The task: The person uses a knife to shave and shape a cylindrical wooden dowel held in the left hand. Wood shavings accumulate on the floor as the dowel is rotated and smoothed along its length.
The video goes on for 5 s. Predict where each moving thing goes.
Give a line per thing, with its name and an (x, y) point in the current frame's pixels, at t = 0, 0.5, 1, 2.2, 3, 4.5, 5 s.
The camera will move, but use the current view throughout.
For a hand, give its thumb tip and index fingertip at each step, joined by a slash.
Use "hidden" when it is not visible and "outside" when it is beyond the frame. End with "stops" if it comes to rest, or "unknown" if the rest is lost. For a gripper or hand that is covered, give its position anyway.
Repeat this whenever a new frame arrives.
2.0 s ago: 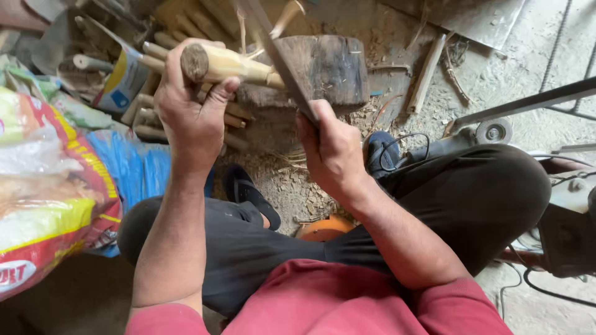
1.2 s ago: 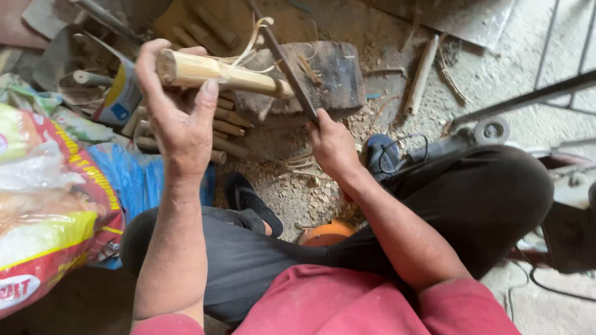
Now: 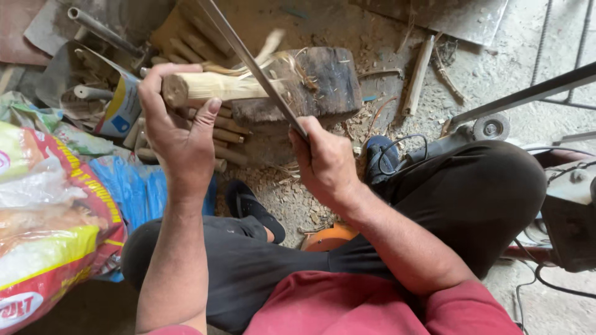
pale wooden dowel with metal ferrule: (225, 87) (235, 83) (234, 84) (230, 91) (230, 79) (236, 84) (237, 83)
long knife with red handle: (275, 95) (276, 102) (270, 97) (277, 102) (289, 89) (272, 96) (288, 90)
left hand: (223, 90)/(180, 65) (229, 91)/(192, 78) (232, 86)/(195, 73) (224, 93)/(192, 63) (225, 96)/(191, 76) (224, 85)/(186, 67) (232, 99)/(199, 71)

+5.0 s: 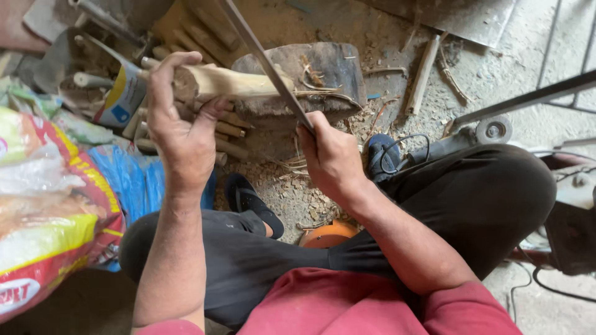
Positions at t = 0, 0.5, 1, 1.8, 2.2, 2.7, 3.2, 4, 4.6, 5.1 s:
pale wooden dowel with metal ferrule: (233, 85) (233, 85) (233, 88) (205, 75) (155, 53) (212, 64) (232, 97) (202, 70) (204, 62) (219, 53)
long knife with red handle: (284, 91) (277, 105) (277, 96) (308, 99) (307, 117) (370, 102) (308, 116) (301, 96) (314, 100) (327, 87)
left hand: (227, 101)/(193, 73) (227, 95)/(190, 74) (230, 88)/(188, 71) (223, 83)/(197, 64) (208, 75)/(185, 50) (198, 68)/(219, 60) (213, 81)/(227, 64) (200, 94)/(197, 59) (192, 52)/(166, 21) (218, 52)/(195, 14)
right hand: (302, 134)/(307, 132) (292, 142)/(295, 138) (288, 132)/(296, 133) (310, 121)/(309, 123) (307, 146)/(309, 150) (355, 118)/(355, 121) (307, 137)/(305, 140) (307, 131)/(305, 131) (314, 130)/(312, 134) (326, 137)/(318, 141)

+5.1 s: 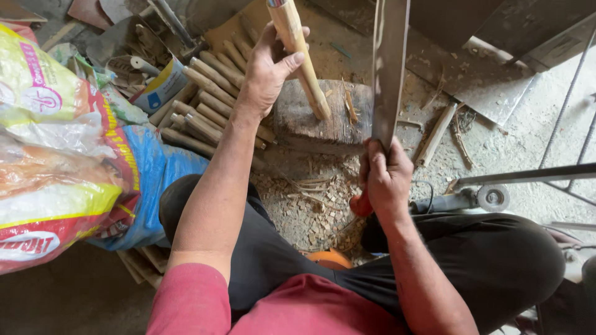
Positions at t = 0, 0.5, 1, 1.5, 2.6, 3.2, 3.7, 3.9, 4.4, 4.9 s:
pale wooden dowel with metal ferrule: (300, 58) (296, 65) (295, 70) (302, 67) (296, 67) (301, 68) (309, 72) (312, 73) (306, 74) (294, 84)
long knife with red handle: (386, 102) (364, 112) (340, 115) (361, 105) (329, 130) (355, 112) (342, 117) (355, 111) (337, 113) (331, 117)
left hand: (301, 57)/(292, 24) (286, 33)/(288, 22) (290, 41)/(277, 34) (297, 40)/(292, 43) (292, 39)/(292, 53) (295, 42)/(282, 45) (314, 41)/(300, 30) (312, 54)/(305, 45) (303, 57)/(285, 36) (294, 51)/(280, 50)
right hand: (373, 143)/(365, 146) (357, 152)/(353, 153) (339, 143)/(338, 144) (348, 134)/(344, 141) (324, 164)/(328, 166) (341, 146)/(350, 154) (336, 145)/(340, 150) (343, 138)/(345, 145) (327, 162)/(329, 156) (326, 164)/(332, 166)

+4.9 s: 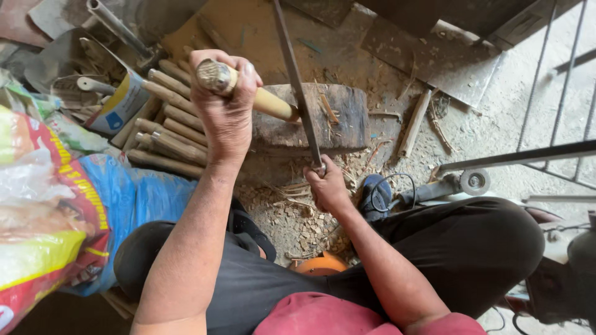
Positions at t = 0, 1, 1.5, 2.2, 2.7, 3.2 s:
pale wooden dowel with metal ferrule: (256, 96) (252, 88) (261, 81) (266, 80) (269, 83) (268, 97)
long knife with red handle: (304, 114) (303, 119) (313, 107) (332, 103) (324, 106) (301, 121)
left hand: (251, 57)/(234, 56) (249, 51)/(233, 53) (249, 50)/(239, 55) (256, 56)/(251, 75) (264, 61)/(248, 45) (268, 66)/(252, 66)
right hand: (303, 165)/(309, 166) (319, 169)/(321, 158) (318, 156)/(321, 152) (319, 140)/(326, 142) (317, 144)/(329, 148) (312, 167)/(314, 145)

